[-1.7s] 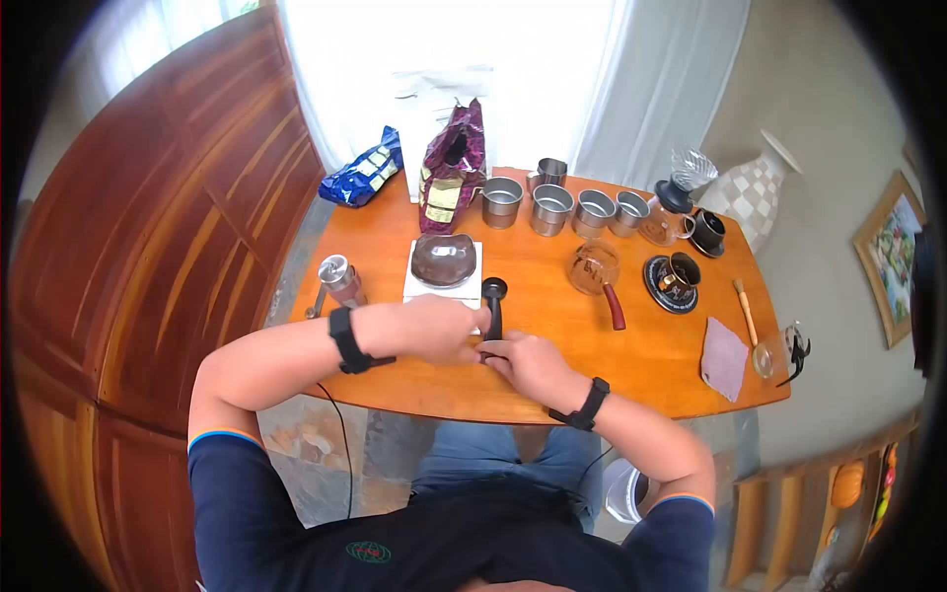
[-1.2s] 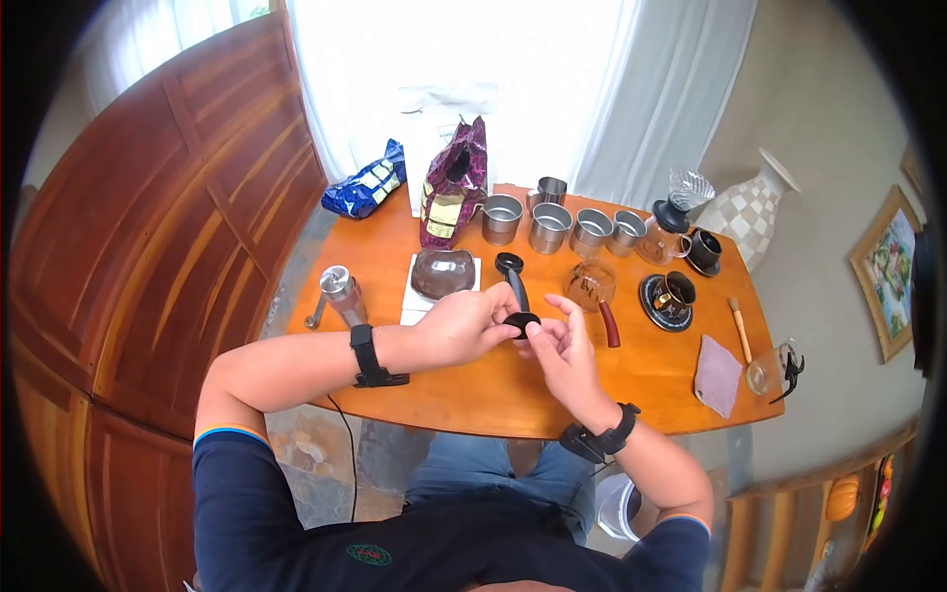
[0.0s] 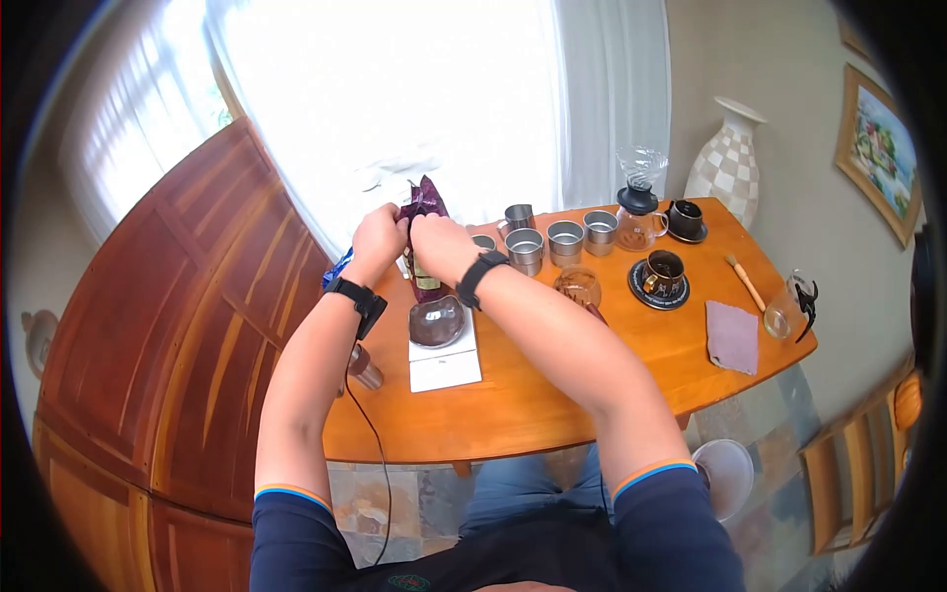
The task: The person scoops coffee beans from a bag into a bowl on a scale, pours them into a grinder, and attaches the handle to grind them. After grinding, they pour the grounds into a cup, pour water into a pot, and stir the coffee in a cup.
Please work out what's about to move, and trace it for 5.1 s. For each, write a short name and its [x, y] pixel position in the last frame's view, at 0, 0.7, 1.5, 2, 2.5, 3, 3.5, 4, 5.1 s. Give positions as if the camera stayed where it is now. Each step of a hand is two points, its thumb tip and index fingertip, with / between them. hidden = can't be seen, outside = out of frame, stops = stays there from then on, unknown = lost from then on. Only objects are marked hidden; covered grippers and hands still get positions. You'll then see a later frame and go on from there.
black coffee scoop: [444, 236] [442, 227] [455, 294] [428, 235] [484, 282] [514, 351] [496, 332] stops
steel coffee grinder body: [364, 369] [364, 369] [364, 369] [364, 369] [364, 369] [364, 369] [362, 366] [391, 401] [522, 414]
round steel grinder lid: [346, 350] [346, 350] [346, 350] [346, 350] [346, 350] [346, 350] [346, 354] [374, 397] [519, 406]
left hand: [405, 220]/[396, 222] [393, 216]/[389, 215] [394, 223]/[392, 218] [396, 223]/[392, 220] [398, 228]/[391, 216] [329, 327]/[306, 314] [363, 348]/[342, 339] [395, 392]/[372, 377] [540, 401]/[533, 380]
right hand: [423, 240]/[424, 230] [435, 240]/[446, 234] [465, 324]/[452, 293] [428, 257]/[432, 227] [482, 308]/[485, 285] [518, 372]/[514, 369] [513, 385]/[516, 368] [513, 384]/[518, 356] [511, 430]/[508, 408]

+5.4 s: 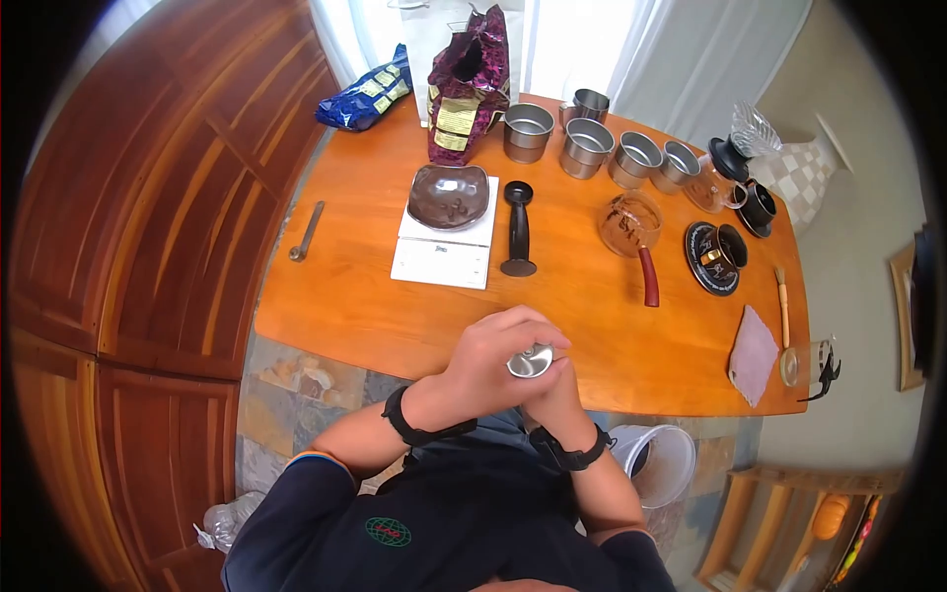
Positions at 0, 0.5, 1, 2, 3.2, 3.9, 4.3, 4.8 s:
brown bowl: [448, 197] [448, 197] [448, 197] [448, 197] [447, 197] [524, 207] [536, 239] [510, 265]
steel coffee grinder body: [530, 369] [533, 370] [533, 354] [535, 355] [469, 325] [471, 317] [485, 306] [487, 306]
round steel grinder lid: [530, 360] [532, 361] [456, 338] [347, 301] stops
left hand: [560, 363]/[563, 344] [562, 360]/[566, 345] [457, 270]/[467, 263] [334, 273]/[334, 284] [500, 328]/[493, 308] [505, 331]/[493, 298] [515, 311]/[495, 292] [515, 311]/[498, 290]
right hand: [507, 368]/[507, 342] [509, 364]/[506, 341] [496, 365]/[516, 332] [496, 368]/[517, 338] [473, 193]/[482, 218] [566, 217]/[551, 223] [584, 243]/[574, 211] [569, 277]/[570, 215]

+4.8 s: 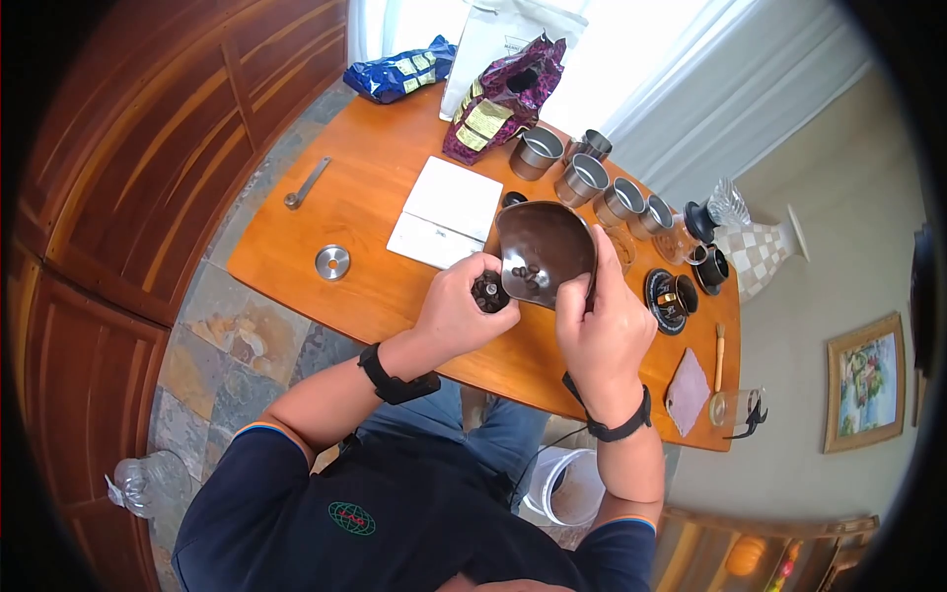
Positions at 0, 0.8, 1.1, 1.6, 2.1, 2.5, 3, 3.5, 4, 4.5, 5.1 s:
brown bowl: [545, 255] [532, 263] [526, 263] [555, 204] [462, 186] stops
steel coffee grinder body: [491, 292] [489, 292] [489, 293] [489, 294] [468, 296] [469, 305] [490, 309] [515, 327] stops
round steel grinder lid: [333, 262] [333, 262] [333, 262] [333, 262] [333, 262] [333, 262] [333, 262] [333, 262] [327, 255] [400, 263] [536, 321]
left hand: [513, 302]/[501, 280] [515, 305]/[501, 278] [514, 306]/[502, 278] [514, 306]/[509, 275] [494, 310]/[490, 280] [494, 316]/[494, 295] [516, 322]/[516, 296] [515, 356]/[498, 274] [347, 265]/[318, 221] [419, 276]/[405, 235] [539, 336]/[553, 296]
right hand: [583, 277]/[598, 228] [584, 286]/[589, 229] [582, 290]/[580, 232] [587, 222]/[582, 204] [482, 199]/[477, 207] [507, 207]/[496, 218] [567, 339]/[563, 320] [561, 356]/[556, 343] [562, 363]/[556, 352] stops

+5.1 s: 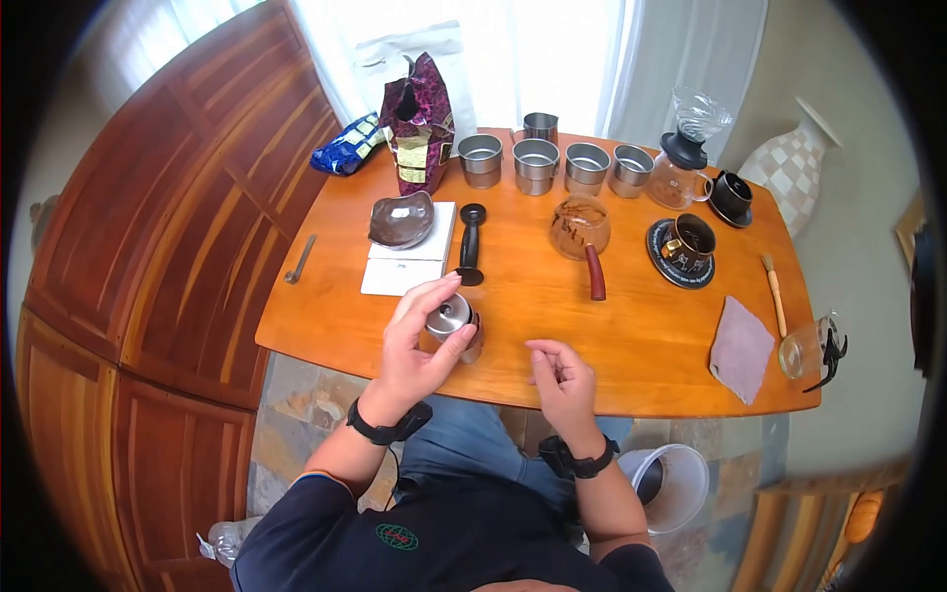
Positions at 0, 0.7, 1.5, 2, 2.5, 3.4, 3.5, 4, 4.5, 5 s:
steel coffee grinder body: [457, 327] [459, 328] [512, 341] [550, 359] [547, 354] [546, 353] [548, 354] [540, 352] [504, 342] [499, 342]
round steel grinder lid: [448, 314] [455, 319] [511, 331] [552, 344] [547, 340] [546, 339] [547, 339] [538, 343] [502, 335] [501, 336]
metal crank handle with knob: [302, 259] [302, 259] [302, 259] [302, 259] [303, 258] [490, 336] [489, 340] [486, 388] [486, 388] [484, 380]
left hand: [469, 329]/[459, 285] [475, 321]/[475, 300] [535, 336]/[527, 311] [555, 372]/[550, 317] [318, 289]/[302, 263] [495, 343]/[491, 322] [516, 340]/[514, 322] [585, 364]/[571, 304] [524, 334]/[525, 311] [529, 346]/[521, 308]
right hand: [535, 354]/[528, 344] [534, 355]/[529, 347] [511, 375]/[529, 331] [528, 378]/[547, 347] [526, 379]/[550, 350] [524, 379]/[553, 349] [528, 379]/[552, 348] [507, 377]/[531, 343] [545, 360]/[566, 325] [554, 379]/[568, 365]

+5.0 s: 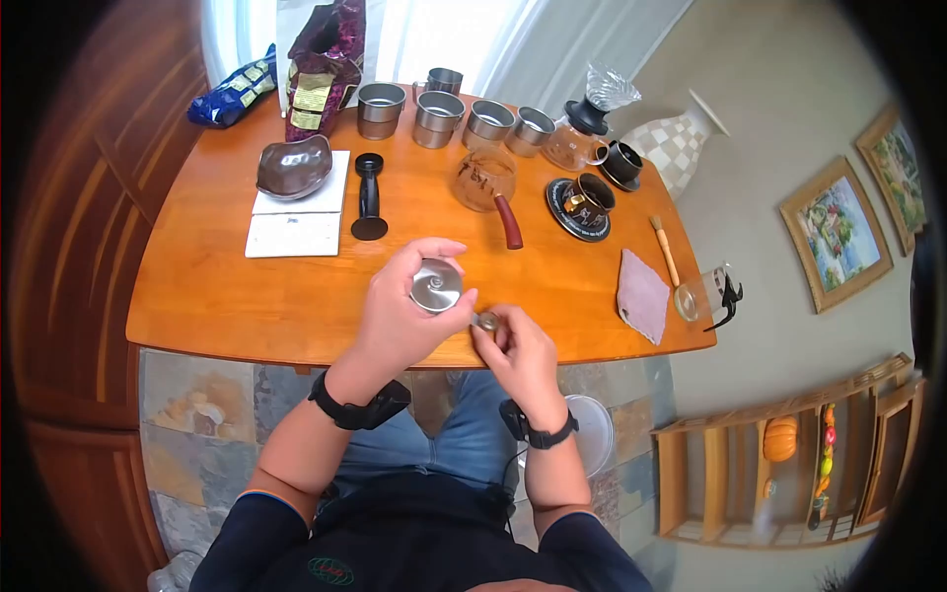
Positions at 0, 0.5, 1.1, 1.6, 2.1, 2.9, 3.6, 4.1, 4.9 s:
steel coffee grinder body: [435, 292] [460, 296] [472, 312] stops
round steel grinder lid: [435, 284] [461, 290] [471, 307] stops
metal crank handle with knob: [479, 320] [508, 339] [484, 341] [459, 345] [444, 348] [497, 308] [486, 327] [475, 337] [476, 335]
left hand: [468, 293]/[457, 251] [491, 304]/[476, 272] [500, 325]/[487, 287] [503, 317]/[487, 283] [498, 320]/[488, 288] [499, 318]/[485, 284] [497, 323]/[487, 288] [500, 316]/[488, 285] [509, 318]/[494, 283]
right hand: [479, 332]/[492, 316] [553, 362]/[554, 358] [535, 391]/[544, 382] [495, 402]/[512, 392] [483, 398]/[496, 392] [553, 337]/[566, 334] [519, 390]/[529, 372] [493, 407]/[504, 385] [509, 418]/[498, 390]

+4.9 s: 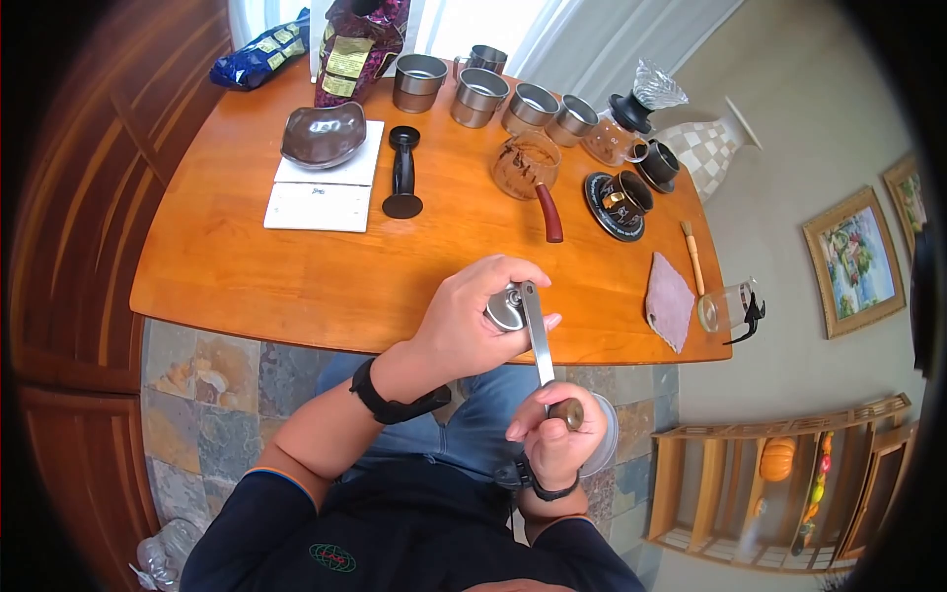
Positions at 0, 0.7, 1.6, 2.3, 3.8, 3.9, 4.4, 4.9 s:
steel coffee grinder body: [509, 311] [511, 308] [507, 308] [507, 304] hidden hidden [484, 295] [494, 291]
round steel grinder lid: [509, 305] [511, 303] [507, 302] [507, 298] hidden hidden [486, 289] [494, 287]
metal crank handle with knob: [542, 348] [525, 356] [551, 336] [541, 263] hidden hidden [510, 245] [537, 321]
left hand: [552, 319]/[541, 281] [554, 320]/[539, 273] [534, 327]/[543, 274] [534, 323]/[538, 248] [475, 308]/[485, 278] [501, 313]/[508, 266] [517, 301]/[509, 273] [525, 308]/[512, 273]
right hand: [545, 426]/[533, 394] [494, 436]/[505, 402] [581, 382]/[579, 381] [566, 225]/[575, 226] [353, 329]/[405, 283] [355, 287]/[409, 254] [520, 193]/[552, 209] [570, 360]/[605, 363]

